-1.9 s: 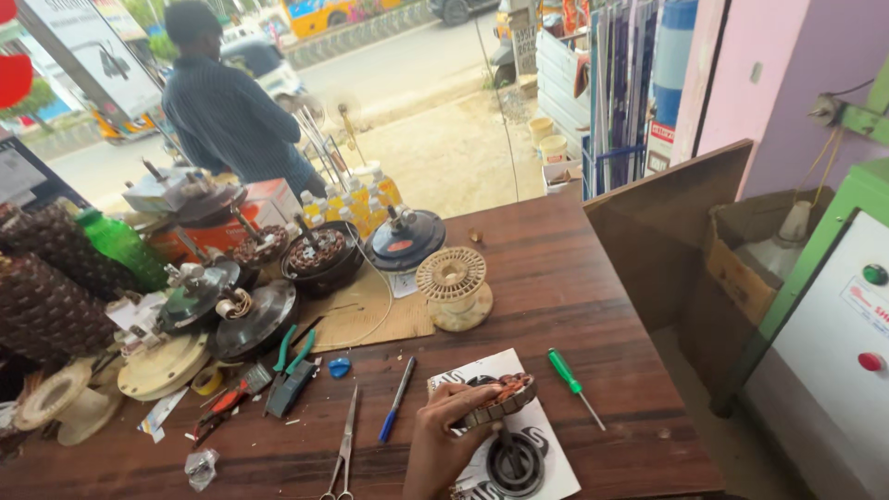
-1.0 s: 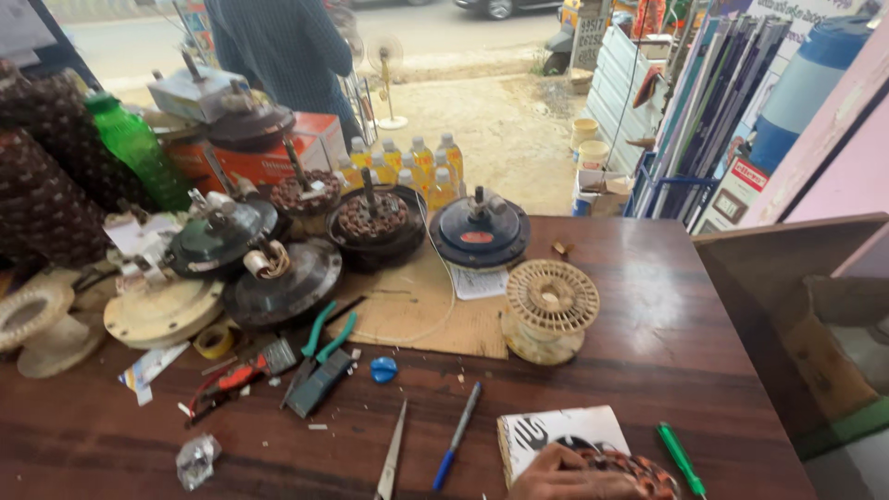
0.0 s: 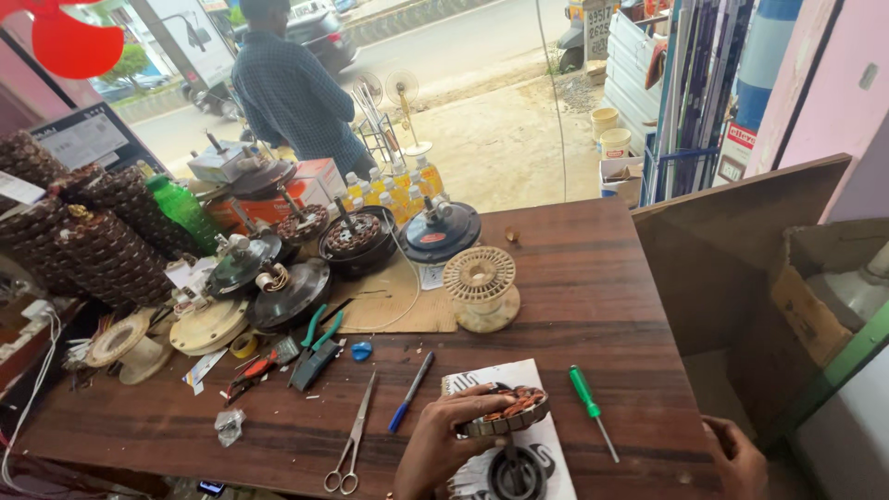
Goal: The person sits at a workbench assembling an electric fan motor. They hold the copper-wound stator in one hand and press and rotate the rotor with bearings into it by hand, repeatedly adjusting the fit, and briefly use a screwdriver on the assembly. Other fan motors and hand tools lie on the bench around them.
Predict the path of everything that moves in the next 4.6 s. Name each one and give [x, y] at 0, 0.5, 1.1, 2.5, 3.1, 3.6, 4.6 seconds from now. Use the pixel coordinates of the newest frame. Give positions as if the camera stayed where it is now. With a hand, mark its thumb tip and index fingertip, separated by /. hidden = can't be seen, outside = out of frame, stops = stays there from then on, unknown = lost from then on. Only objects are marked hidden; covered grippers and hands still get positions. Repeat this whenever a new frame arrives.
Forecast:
left hand: [505, 449]/[509, 397] [522, 446]/[534, 400] [488, 444]/[494, 402] [489, 440]/[479, 383] [502, 443]/[488, 400] [493, 435]/[491, 400] [472, 411]/[475, 387]
right hand: [691, 395]/[685, 389] [692, 407]/[686, 408] [711, 427]/[714, 429] [524, 465]/[525, 447] [619, 494]/[587, 477] [571, 439]/[544, 422] [541, 454]/[540, 432]

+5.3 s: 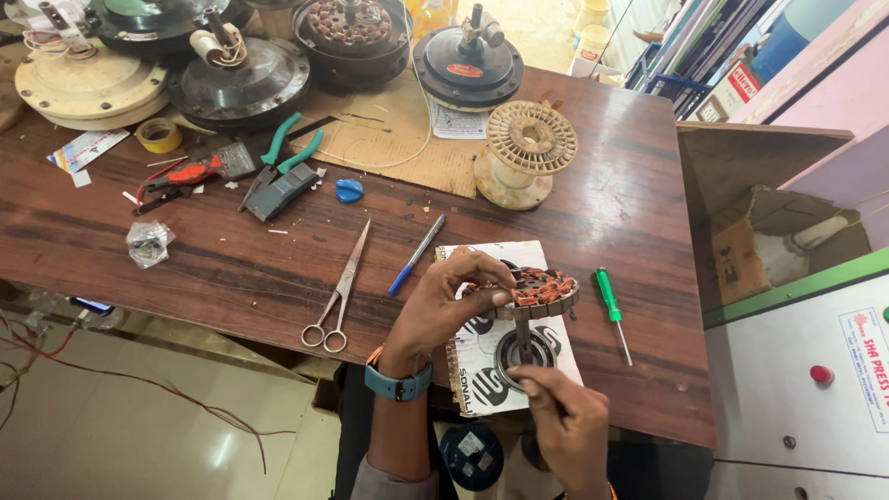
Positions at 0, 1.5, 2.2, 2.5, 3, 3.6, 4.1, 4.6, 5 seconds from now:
left hand: [507, 299]/[508, 284] [528, 324]/[530, 278] [510, 294]/[501, 275] [528, 334]/[518, 279] [545, 327]/[539, 284] [519, 290]/[498, 252] [534, 329]/[519, 276] [540, 327]/[532, 290] [519, 302]/[504, 270]
right hand: [524, 378]/[514, 369] [543, 212]/[545, 208] [527, 350]/[531, 349] [554, 371]/[556, 366] [604, 307]/[603, 298] [537, 294]/[542, 285] [543, 350]/[545, 347] [570, 299]/[568, 289] [550, 266]/[549, 259]

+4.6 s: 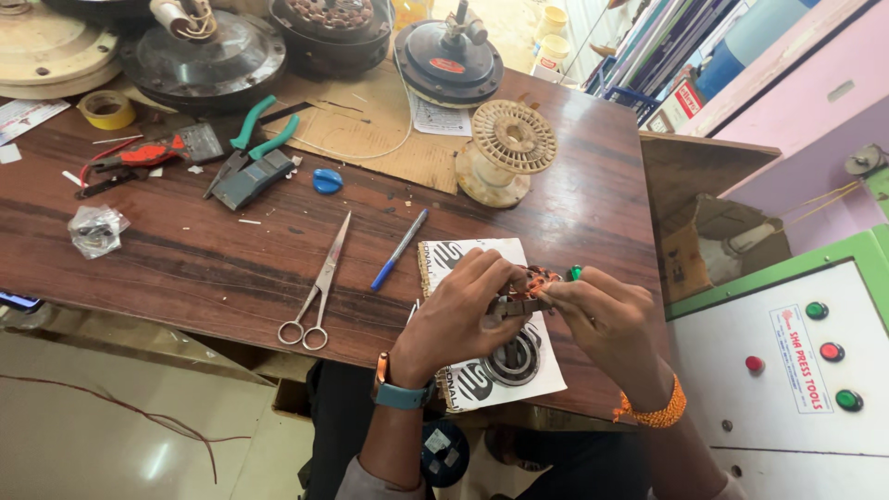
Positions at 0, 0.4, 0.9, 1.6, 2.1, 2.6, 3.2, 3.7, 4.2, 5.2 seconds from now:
left hand: [525, 320]/[519, 285] [506, 296]/[492, 265] [484, 291]/[470, 266] [518, 322]/[509, 280] [501, 302]/[481, 265] [493, 285]/[471, 255] [512, 317]/[500, 271] [498, 288]/[474, 241] [501, 300]/[490, 266] [499, 291]/[477, 236]
right hand: [553, 294]/[552, 284] [536, 261]/[535, 255] [486, 339]/[499, 335] [561, 323]/[565, 310] [524, 261]/[527, 255] [491, 338]/[500, 336] [558, 298]/[559, 287] [511, 287]/[516, 279] [499, 347]/[507, 345] [517, 299]/[521, 292]

